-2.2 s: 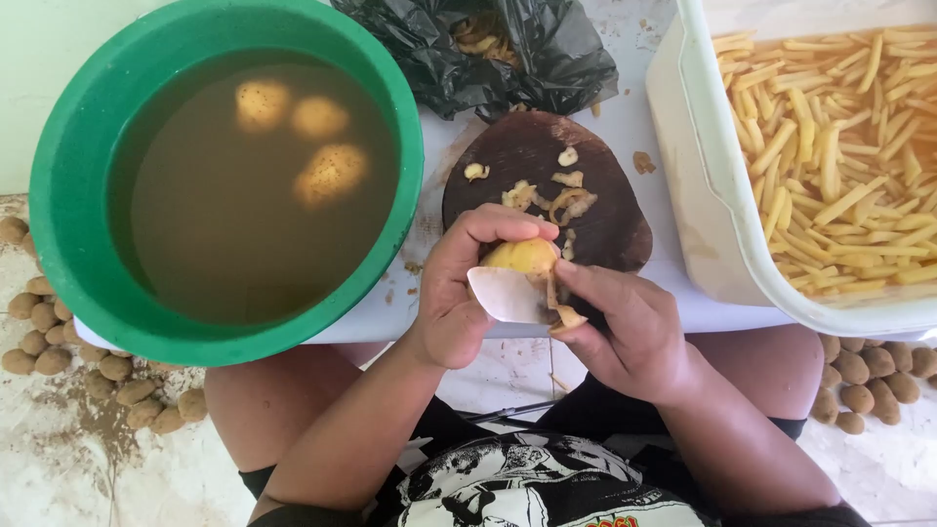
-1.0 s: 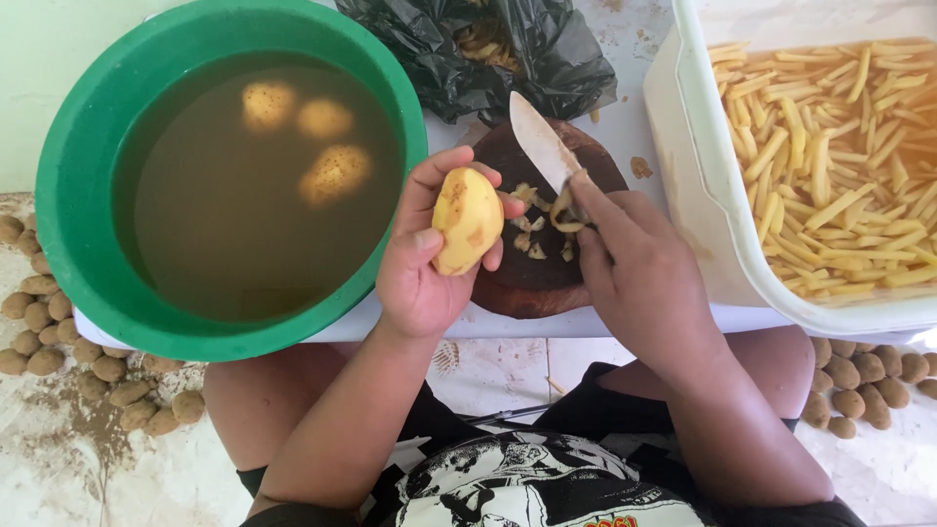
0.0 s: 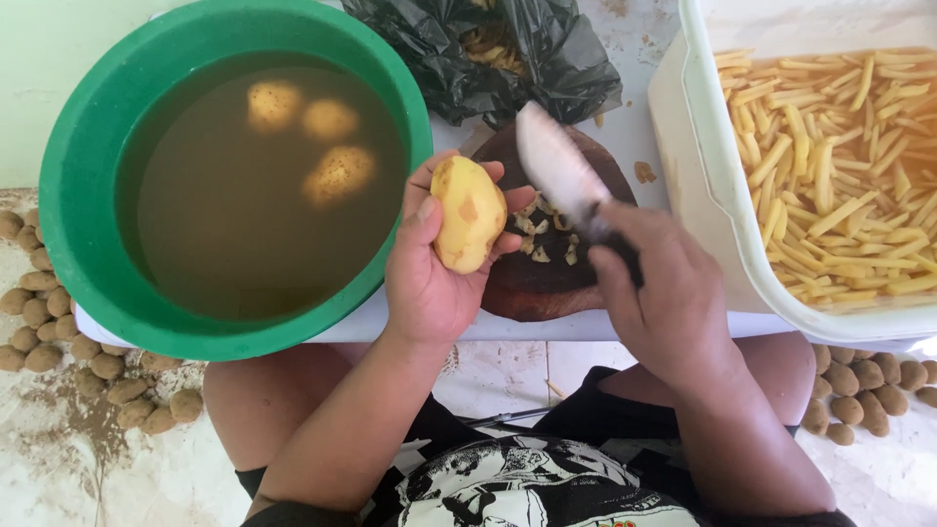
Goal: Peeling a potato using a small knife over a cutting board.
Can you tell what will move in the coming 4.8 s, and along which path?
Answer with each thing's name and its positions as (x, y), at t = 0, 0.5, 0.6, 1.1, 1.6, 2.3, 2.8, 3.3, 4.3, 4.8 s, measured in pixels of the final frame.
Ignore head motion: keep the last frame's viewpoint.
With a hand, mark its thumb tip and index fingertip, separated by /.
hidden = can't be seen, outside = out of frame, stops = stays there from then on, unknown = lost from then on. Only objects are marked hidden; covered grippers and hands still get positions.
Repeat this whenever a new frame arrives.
partly peeled yellow potato: (468, 212) (459, 211) (452, 212) (449, 213) (471, 223) (512, 239) (520, 244) (518, 245) (519, 252) (510, 256)
small knife with black handle: (583, 201) (527, 296) (525, 299) (523, 294) (519, 295) (515, 298) (515, 301) (509, 304) (523, 297) (561, 222)
left hand: (434, 203)/(451, 155) (420, 200)/(433, 146) (413, 204)/(423, 148) (414, 211)/(414, 156) (441, 230)/(436, 168) (492, 257)/(498, 199) (497, 257)/(514, 202) (498, 255)/(510, 204) (504, 282)/(507, 224) (497, 270)/(494, 199)
right hand: (600, 255)/(613, 208) (551, 321)/(546, 292) (549, 320)/(545, 294) (545, 316)/(544, 292) (539, 314)/(541, 295) (534, 321)/(561, 270) (533, 321)/(563, 268) (531, 327)/(561, 272) (536, 327)/(568, 267) (580, 289)/(580, 243)

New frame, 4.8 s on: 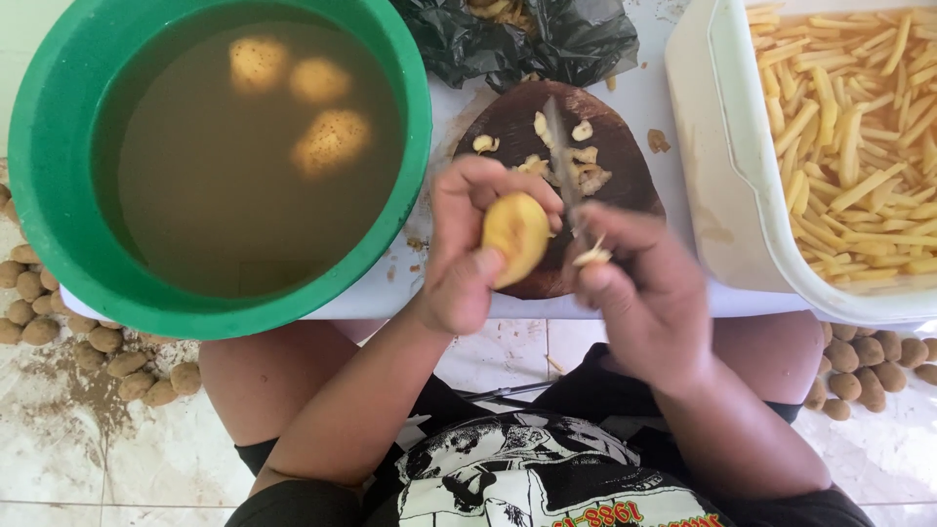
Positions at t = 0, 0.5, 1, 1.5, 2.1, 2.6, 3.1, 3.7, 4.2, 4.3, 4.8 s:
partly peeled yellow potato: (515, 236) (482, 209) (483, 170) (478, 190) (476, 191) (478, 196) (493, 201) (507, 213) (518, 221) (524, 222) (523, 228)
small knife with black handle: (570, 198) (591, 140) (581, 188) (596, 197) (531, 270) (527, 273) (526, 273) (524, 280) (529, 275) (534, 271) (529, 281)
left hand: (501, 251)/(498, 172) (464, 207)/(471, 145) (504, 218)/(461, 111) (440, 184)/(461, 117) (417, 169)/(467, 128) (424, 171)/(470, 131) (446, 191)/(483, 144) (466, 218)/(499, 170) (489, 229)/(510, 180) (505, 230)/(517, 184) (475, 220)/(516, 192)
right hand: (589, 270)/(590, 221) (607, 200)/(623, 140) (599, 235)/(623, 203) (610, 243)/(635, 213) (560, 291)/(560, 257) (555, 295)/(558, 261) (547, 292)/(557, 262) (544, 300)/(559, 271) (540, 296)/(572, 260) (543, 295)/(592, 248) (538, 305)/(565, 245)

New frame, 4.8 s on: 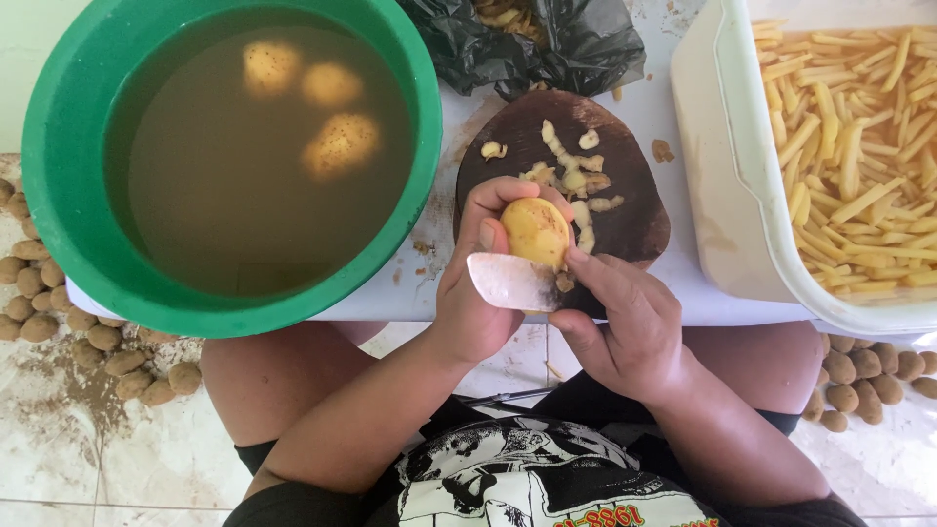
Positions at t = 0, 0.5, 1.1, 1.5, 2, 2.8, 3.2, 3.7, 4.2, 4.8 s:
partly peeled yellow potato: (536, 234) (545, 238) (543, 246) (544, 246) (541, 253) (530, 260) (504, 197) (511, 184) (502, 179) (496, 186)
small knife with black handle: (539, 287) (547, 279) (540, 293) (541, 292) (544, 296) (542, 294) (601, 164) (627, 155) (580, 238) (580, 242)
left hand: (489, 224)/(530, 198) (509, 230)/(545, 204) (512, 233)/(551, 211) (513, 233)/(552, 211) (518, 246)/(540, 200) (523, 248)/(547, 204) (502, 219)/(484, 142) (524, 227)/(505, 130) (531, 252)/(502, 123) (531, 251)/(507, 136)
right hand: (546, 310)/(576, 252) (555, 305)/(586, 260) (560, 313)/(590, 256) (565, 312)/(576, 260) (563, 319)/(576, 268) (569, 323)/(573, 261) (621, 236)/(599, 196) (639, 236)/(610, 189) (598, 270)/(617, 218) (594, 269)/(628, 220)

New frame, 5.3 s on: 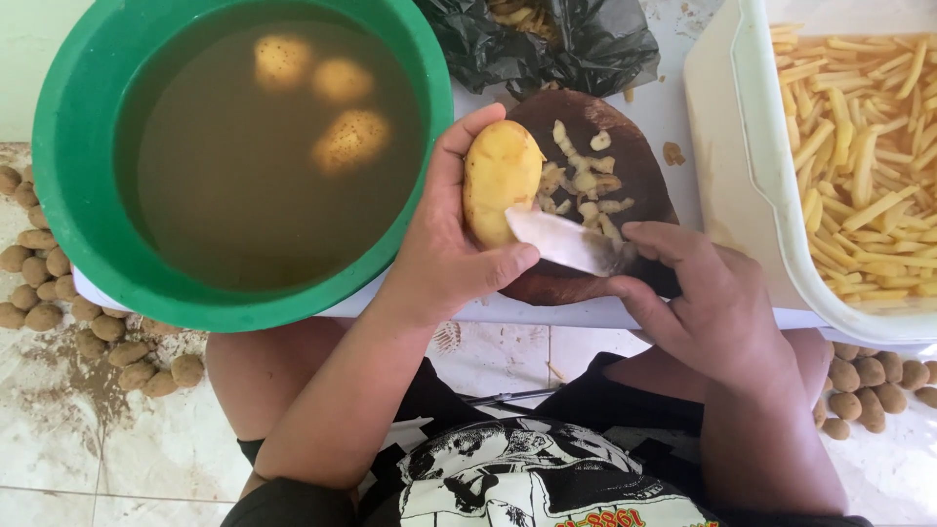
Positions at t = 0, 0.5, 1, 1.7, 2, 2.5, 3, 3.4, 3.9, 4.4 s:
partly peeled yellow potato: (502, 180) (503, 189) (497, 199) (504, 202) (508, 199) (507, 168) (504, 163) (516, 173) (514, 186) (510, 189)
small knife with black handle: (593, 252) (594, 261) (586, 257) (595, 256) (598, 261) (605, 235) (645, 206) (602, 240) (594, 246) (617, 216)
left hand: (530, 259)/(498, 117) (532, 268)/(503, 126) (559, 271)/(500, 142) (515, 235)/(516, 160) (522, 238)/(522, 156) (517, 209)/(507, 120) (544, 208)/(499, 113) (485, 160)/(507, 106) (544, 254)/(508, 124) (549, 251)/(509, 133)
right hand: (615, 286)/(644, 228) (614, 294)/(642, 234) (625, 278)/(616, 261) (630, 274)/(621, 259) (628, 275)/(619, 278) (640, 261)/(632, 250) (664, 248)/(662, 225) (620, 272)/(635, 227) (607, 271)/(640, 233) (625, 248)/(661, 218)

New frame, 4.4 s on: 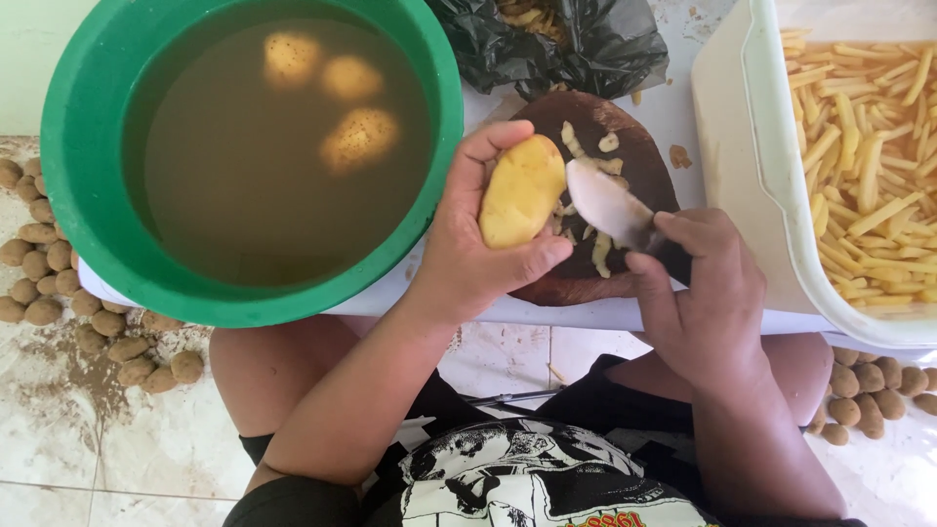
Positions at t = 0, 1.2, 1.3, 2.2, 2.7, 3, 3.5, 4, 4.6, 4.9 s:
partly peeled yellow potato: (521, 190) (515, 190) (512, 191) (509, 194) (505, 202) (508, 195) (519, 203) (514, 213) (512, 239) (521, 232)
small knife with black handle: (627, 220) (617, 217) (602, 230) (590, 234) (608, 208) (617, 218) (605, 245) (597, 251) (599, 274) (621, 256)
left hand: (559, 252)/(522, 134) (546, 234)/(514, 146) (551, 243)/(514, 133) (546, 236)/(514, 148) (560, 231)/(515, 163) (543, 238)/(512, 143) (542, 245)/(537, 154) (558, 271)/(537, 176) (565, 299)/(540, 225) (569, 286)/(551, 207)
right hand: (633, 252)/(670, 222) (644, 266)/(646, 224) (630, 270)/(624, 225) (615, 264)/(613, 225) (627, 250)/(634, 205) (640, 256)/(643, 213) (636, 276)/(632, 233) (623, 280)/(622, 238) (633, 304)/(621, 262) (658, 291)/(654, 246)

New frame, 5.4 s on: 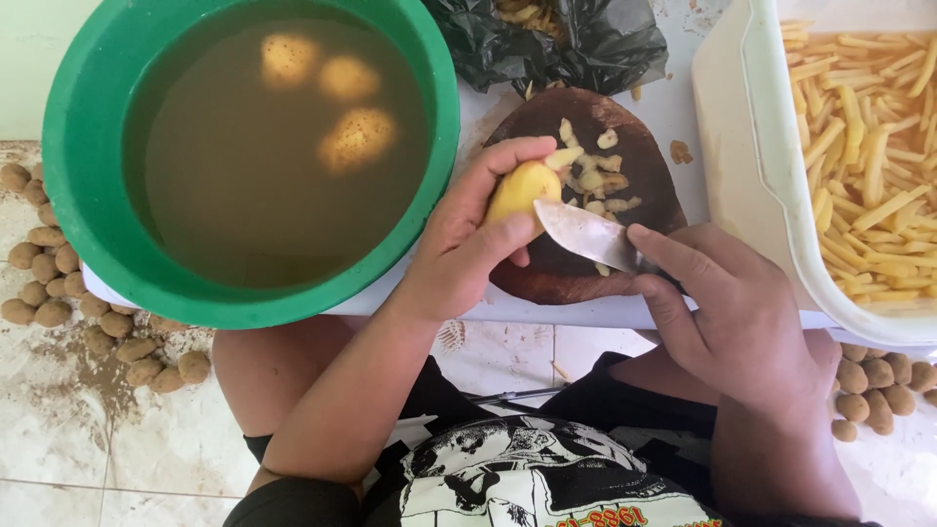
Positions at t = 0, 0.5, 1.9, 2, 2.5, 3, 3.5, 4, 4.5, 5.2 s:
partly peeled yellow potato: (523, 198) (518, 206) (546, 237) (546, 237) (515, 202) (514, 201) (519, 182) (520, 173) (519, 174) (503, 179)
small knife with black handle: (609, 244) (601, 250) (650, 218) (655, 217) (649, 215) (649, 225) (618, 225) (623, 231) (620, 219) (593, 261)
left hand: (530, 222)/(545, 148) (562, 267)/(549, 165) (573, 251)/(572, 197) (572, 252)/(571, 195) (528, 213)/(526, 146) (497, 189)/(491, 153) (503, 196)/(511, 121) (534, 230)/(487, 104) (506, 196)/(501, 148) (528, 269)/(463, 119)
right hand: (644, 279)/(638, 234) (637, 285)/(628, 240) (664, 256)/(690, 209) (666, 253)/(694, 208) (655, 264)/(692, 221) (646, 276)/(684, 224) (640, 275)/(643, 239) (639, 270)/(662, 232) (641, 267)/(657, 223) (624, 287)/(626, 256)

